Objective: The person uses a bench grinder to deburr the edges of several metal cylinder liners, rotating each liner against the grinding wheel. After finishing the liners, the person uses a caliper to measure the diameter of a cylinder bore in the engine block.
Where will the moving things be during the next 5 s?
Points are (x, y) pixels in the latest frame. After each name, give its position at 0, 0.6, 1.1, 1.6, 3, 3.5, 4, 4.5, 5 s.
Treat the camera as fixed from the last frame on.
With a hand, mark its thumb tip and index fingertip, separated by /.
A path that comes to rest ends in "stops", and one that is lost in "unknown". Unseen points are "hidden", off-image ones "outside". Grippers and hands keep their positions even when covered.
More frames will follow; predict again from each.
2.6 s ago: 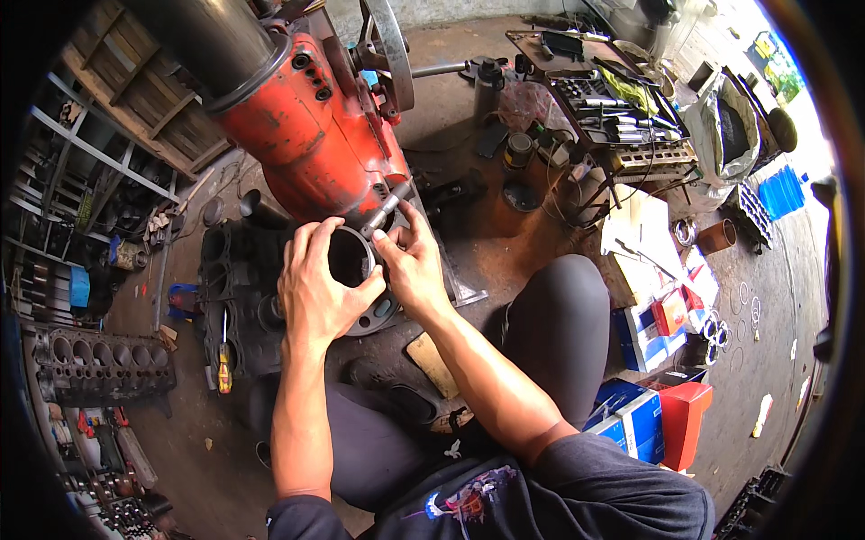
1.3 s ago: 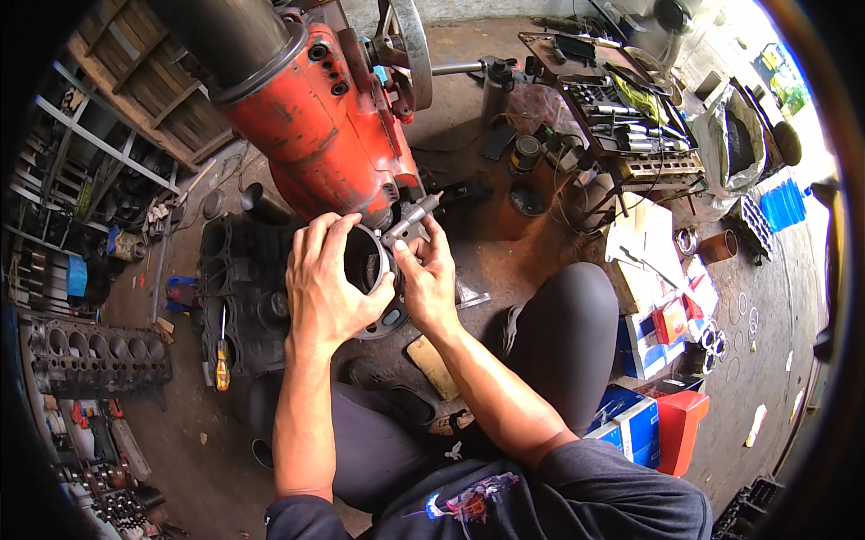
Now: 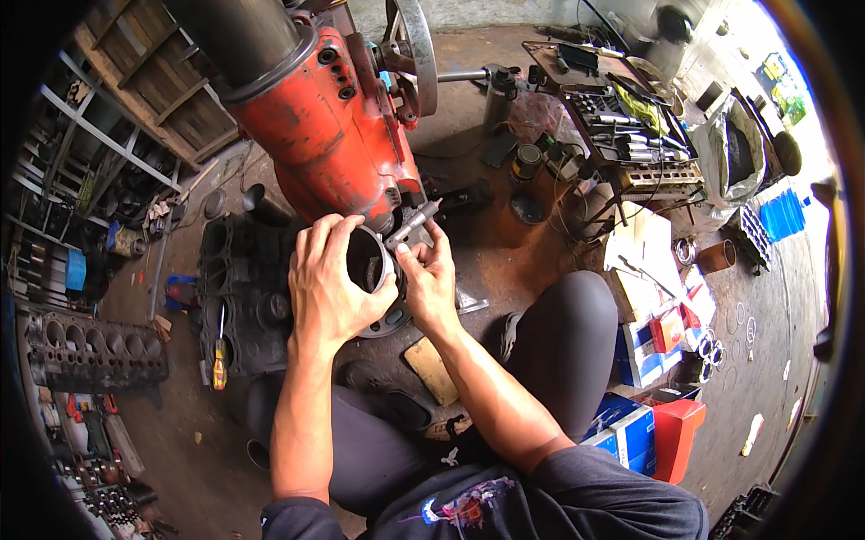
large outside micrometer: (404, 232) (420, 245) (411, 239) (408, 233) (415, 237) (419, 241) (424, 249) (407, 231) (424, 257)
right hand: (401, 249)/(425, 223) (406, 264)/(431, 238) (405, 255)/(427, 232) (404, 249)/(424, 226) (407, 254)/(428, 230) (408, 259)/(432, 235) (409, 269)/(428, 244) (403, 250)/(419, 227) (413, 272)/(437, 248)

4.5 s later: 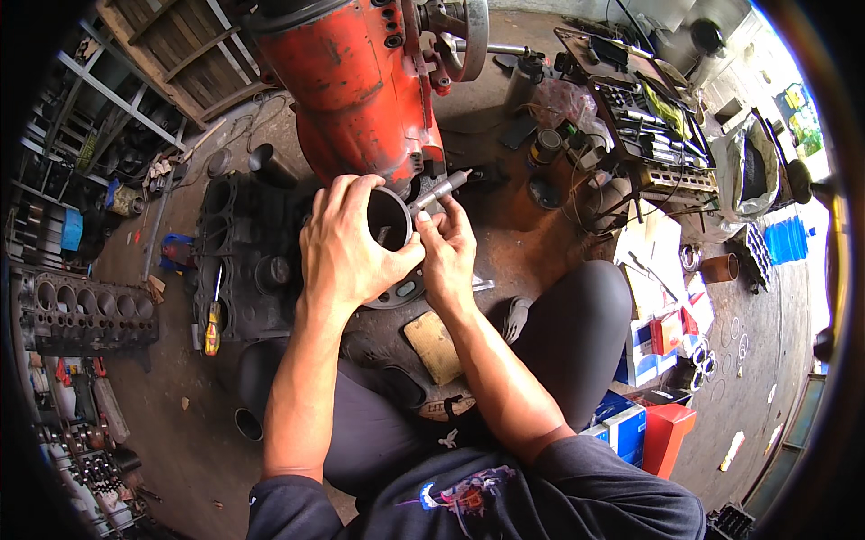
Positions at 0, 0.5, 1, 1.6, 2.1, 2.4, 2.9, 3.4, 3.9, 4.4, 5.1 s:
large outside micrometer: (426, 200) (440, 229) (427, 208) (440, 217) (445, 226) (449, 222) (439, 205) (445, 215) stops
left hand: (403, 234)/(377, 185) (402, 232)/(377, 183) (404, 231)/(378, 184) (403, 230)/(379, 183) (407, 246)/(386, 168) (414, 248)/(374, 170) (403, 239)/(382, 178) stops
right hand: (420, 218)/(437, 197) (428, 243)/(454, 221) (422, 227)/(443, 205) (425, 233)/(448, 212) (430, 242)/(453, 219) (431, 240)/(456, 214) (426, 222)/(452, 200) (429, 234)/(458, 211) (437, 245)/(467, 212) stops

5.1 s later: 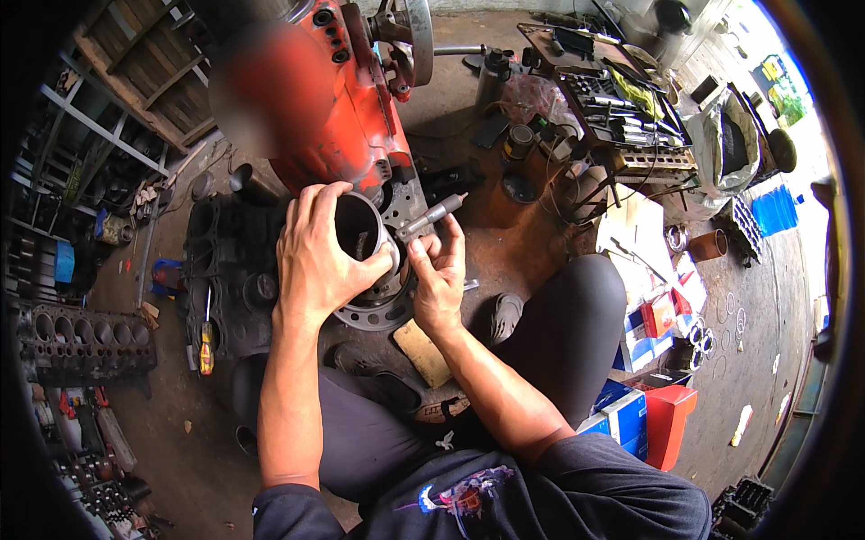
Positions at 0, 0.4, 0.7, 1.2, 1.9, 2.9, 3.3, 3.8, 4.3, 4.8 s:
right hand: (410, 244)/(437, 214) (410, 244)/(437, 214) (404, 242)/(427, 216) (397, 229)/(419, 207) (406, 241)/(429, 216) (403, 238)/(429, 214) (406, 244)/(430, 221) (403, 238)/(432, 216) (405, 250)/(434, 226) (398, 238)/(428, 211)

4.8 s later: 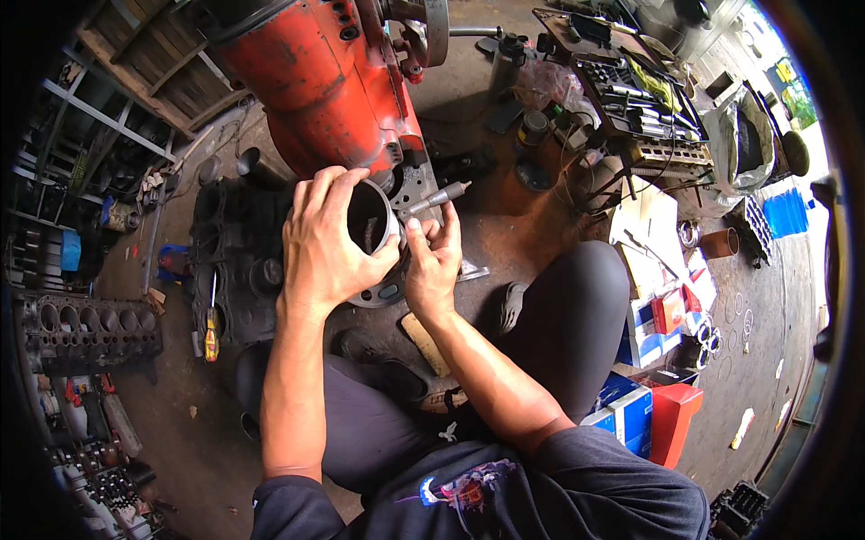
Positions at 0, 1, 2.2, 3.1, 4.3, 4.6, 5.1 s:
large outside micrometer: (423, 205) (459, 230) (521, 197) (546, 206) (544, 220) (539, 222) (541, 240)
steel cylinder liner: (366, 219) (275, 240) (344, 462) stops
left hand: (381, 235)/(362, 173) (333, 237)/(248, 199) (380, 451)/(334, 447) (470, 531)/(506, 509) (492, 525)/(498, 512) (500, 523)/(505, 509) (320, 465)/(285, 471)
right hand: (409, 223)/(440, 197) (478, 214)/(483, 176) (503, 165)/(510, 144) (522, 178)/(526, 159) (524, 187)/(525, 169) (523, 188)/(523, 171) (530, 201)/(532, 177)

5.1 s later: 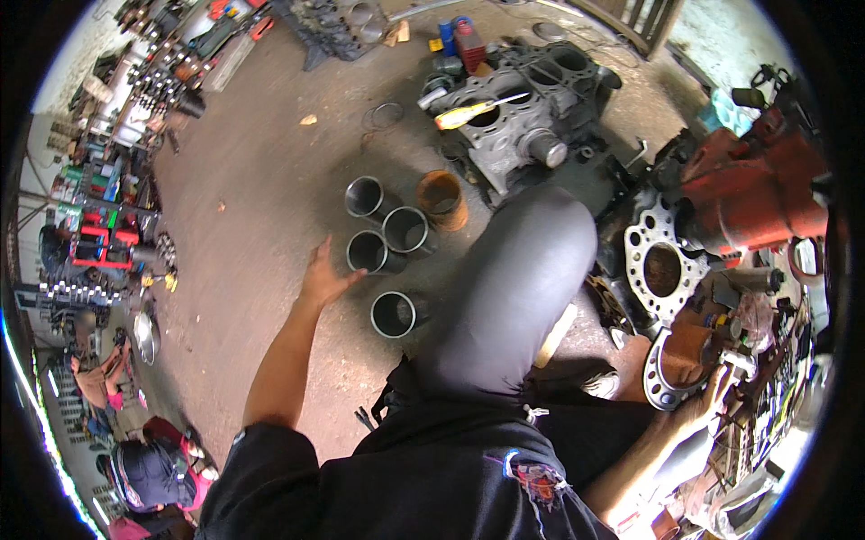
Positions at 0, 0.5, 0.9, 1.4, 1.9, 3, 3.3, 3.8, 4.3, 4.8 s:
large outside micrometer: (692, 391) (664, 407) (664, 416) (657, 391) (695, 290) (703, 254) (692, 274) (677, 275) stops
steel cylinder liner: (369, 252) (334, 241) (403, 53) (709, 245) (705, 256) (708, 257) (709, 256) (709, 259) (709, 259) (708, 267)
left hand: (361, 281)/(327, 247) (334, 246)/(318, 215) (328, 63)/outside (683, 251)/(723, 191) (688, 274)/(723, 217) (689, 269)/(725, 237) (691, 269)/(726, 235) (688, 269)/(726, 235) (690, 272)/(725, 235) (694, 282)/(728, 235)
right hand: (721, 371)/(728, 362) (709, 378)/(728, 364) (713, 385)/(736, 365) (700, 369)/(714, 357) (691, 293)/(700, 298) (698, 262)/(706, 268) (685, 278)/(696, 287) (671, 276)/(680, 284) (671, 278)/(681, 288) (667, 282)/(678, 291)

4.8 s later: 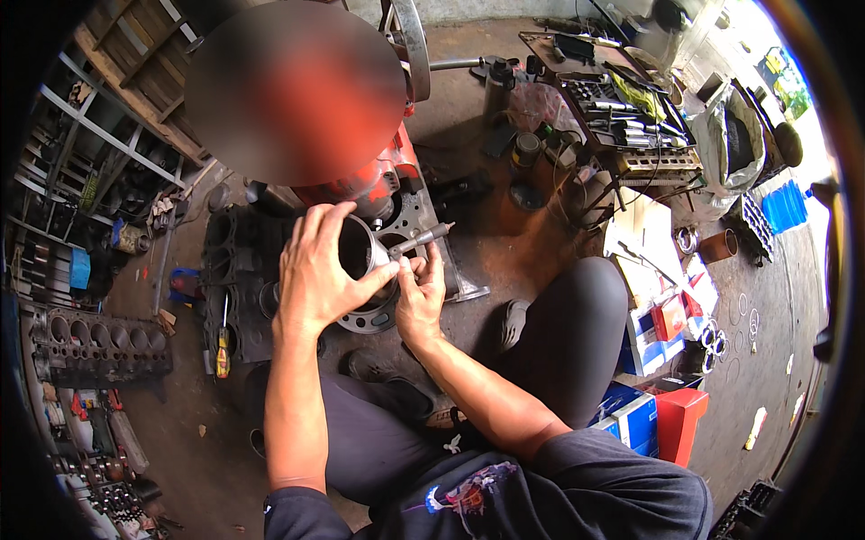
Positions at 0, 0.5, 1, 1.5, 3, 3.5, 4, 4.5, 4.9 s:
large outside micrometer: (409, 244) (404, 235) (408, 237) (411, 240) (530, 296) (526, 280) (545, 339) (524, 383) (529, 388)
steel cylinder liner: (357, 251) (358, 249) (359, 248) (358, 247) (175, 410) (281, 490) (309, 476) (301, 479) (301, 479)
left hand: (378, 261)/(345, 204) (370, 266)/(350, 213) (374, 260)/(351, 212) (372, 261)/(349, 212) (199, 419)/(146, 388) (293, 489)/(260, 494) (322, 472)/(288, 477) (302, 427)/(286, 422) (264, 431)/(231, 421)
right hand: (399, 262)/(425, 238) (396, 251)/(421, 227) (400, 254)/(426, 230) (397, 257)/(422, 230) (542, 242)/(548, 220) (524, 226)/(530, 202) (539, 273)/(550, 221) (524, 313)/(535, 252) (529, 323)/(542, 253)

